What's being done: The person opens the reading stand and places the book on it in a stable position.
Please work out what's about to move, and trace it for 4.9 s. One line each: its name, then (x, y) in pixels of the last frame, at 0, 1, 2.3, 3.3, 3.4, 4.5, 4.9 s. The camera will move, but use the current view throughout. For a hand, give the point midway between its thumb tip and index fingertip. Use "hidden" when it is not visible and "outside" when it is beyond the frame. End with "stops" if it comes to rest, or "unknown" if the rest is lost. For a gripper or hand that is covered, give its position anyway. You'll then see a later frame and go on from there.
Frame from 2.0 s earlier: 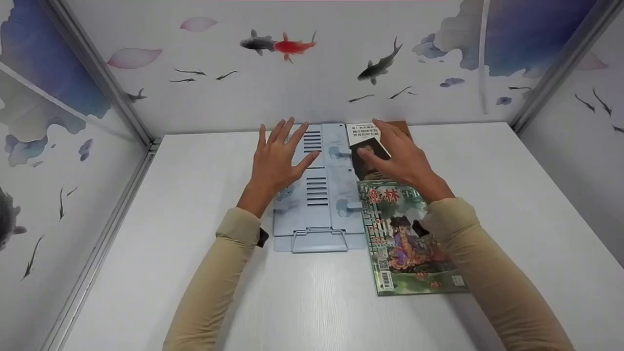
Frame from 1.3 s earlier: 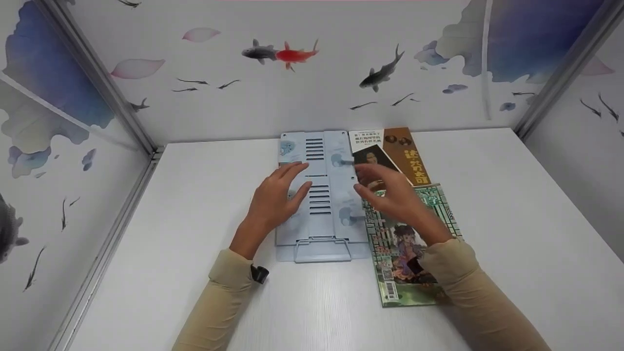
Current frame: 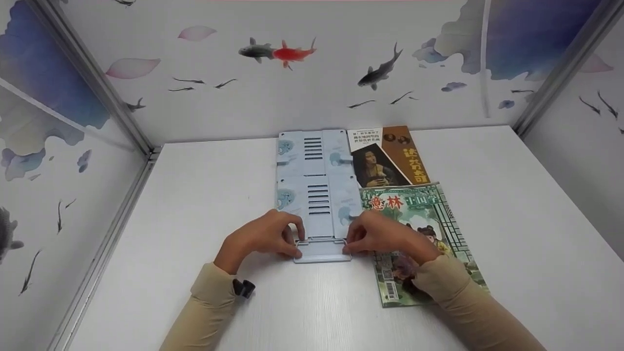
left hand: (306, 249) (305, 234) (304, 236) (309, 239) (311, 236) (282, 199) (280, 196)
right hand: (350, 250) (351, 242) (351, 241) (351, 244) (351, 244) (358, 207) (359, 207)

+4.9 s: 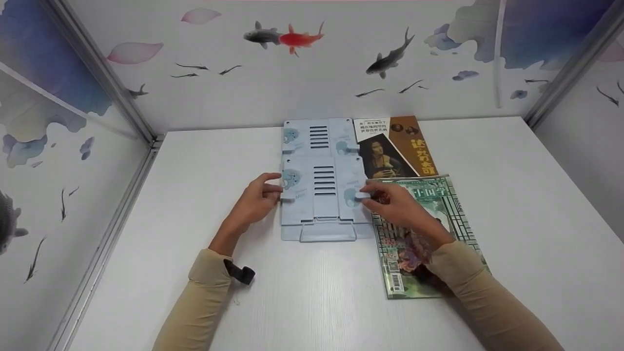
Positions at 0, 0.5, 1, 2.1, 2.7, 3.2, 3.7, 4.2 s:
light blue folding reading stand: (325, 195) (325, 192) (326, 189) (327, 194) (323, 200) (313, 204) (310, 206) (310, 210)
left hand: (285, 186) (286, 182) (285, 180) (287, 175) (286, 170) (282, 166) (285, 150) (298, 147)
right hand: (366, 199) (374, 182) (374, 181) (372, 207) (363, 221) (354, 240) (341, 247) (327, 251)

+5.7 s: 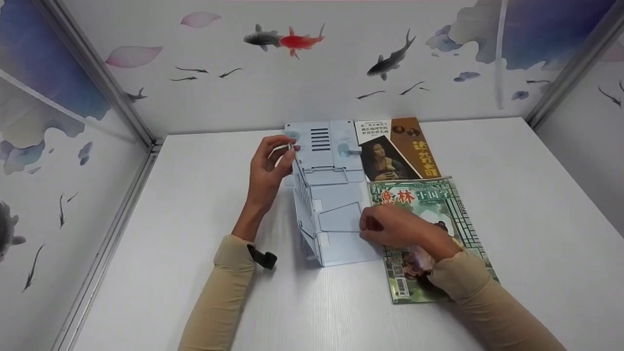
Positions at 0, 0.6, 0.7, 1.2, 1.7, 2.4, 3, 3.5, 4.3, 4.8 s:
light blue folding reading stand: (320, 216) (320, 216) (321, 216) (323, 213) (339, 209) (340, 209) (338, 206) (337, 206) (330, 210) (324, 198)
left hand: (296, 149) (304, 147) (307, 146) (323, 143) (357, 145) (349, 153) (336, 170) (332, 169) (306, 181) (289, 185)
right hand: (366, 233) (365, 232) (365, 231) (365, 231) (361, 229) (361, 228) (343, 246) (343, 243) (357, 244) (373, 222)

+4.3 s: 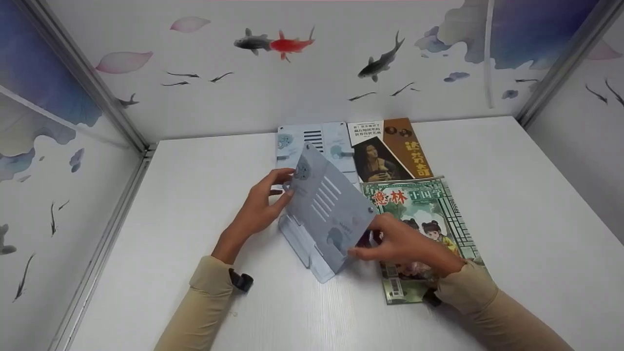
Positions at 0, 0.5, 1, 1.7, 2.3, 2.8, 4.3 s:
light blue folding reading stand: (323, 212) (317, 201) stops
left hand: (298, 183) (282, 187) (285, 199) (286, 201) (288, 201) (281, 170) (386, 234)
right hand: (351, 246) (366, 223) (370, 202) (368, 197) (370, 196) (393, 194) (448, 216)

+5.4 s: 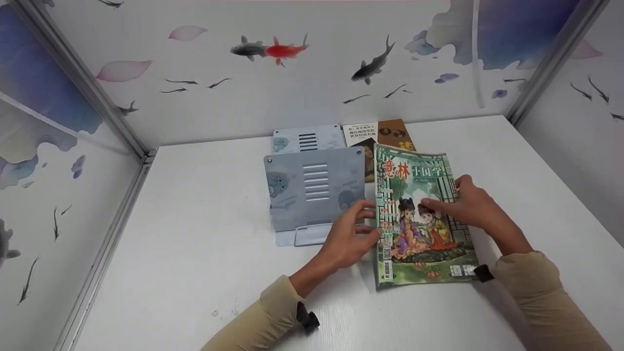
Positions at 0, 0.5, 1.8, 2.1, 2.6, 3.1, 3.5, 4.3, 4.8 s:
green illustrated magazine: (421, 216) (404, 189) (355, 146) (355, 145) (353, 144) (354, 145) (354, 148) stops
left hand: (386, 218) (367, 195) (307, 166) (308, 166) (308, 166) stops
right hand: (443, 196) (443, 173) (412, 156) (411, 156) (412, 158) (412, 156) (412, 157) (410, 138) (407, 145)

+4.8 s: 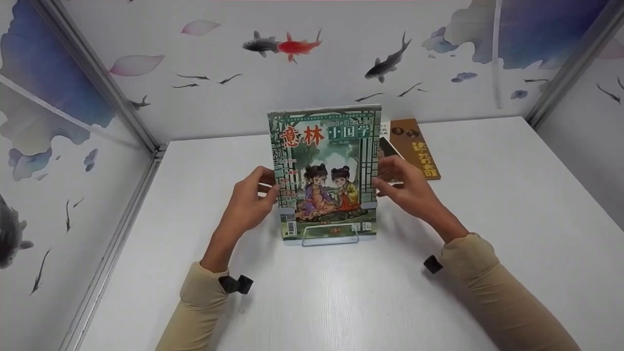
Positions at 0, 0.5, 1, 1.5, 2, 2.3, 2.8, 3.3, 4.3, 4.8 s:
light blue folding reading stand: (330, 234) (328, 233) (331, 231) (321, 244) (299, 246) (292, 237) (280, 217) (265, 223) stops
light blue folding reading stand: (331, 143) (331, 143) (331, 143) (331, 143) (331, 143) (331, 143) (331, 143) (331, 143) (343, 157) (365, 172)
green illustrated magazine: (326, 175) (326, 174) (326, 174) (305, 186) (276, 187) (269, 181) (262, 165) stops
brown book with portrait cover: (407, 146) (407, 146) (407, 146) (407, 146) (407, 146) (407, 146) (407, 146) (407, 146) (417, 147) (435, 156)
left hand: (285, 183) (285, 180) (285, 181) (267, 199) (242, 210) (235, 204) (229, 182) (231, 162) (338, 185) (345, 194)
right hand: (377, 175) (377, 181) (378, 185) (359, 186) (333, 182) (323, 174) (314, 160) (327, 167) (363, 185) (387, 206)

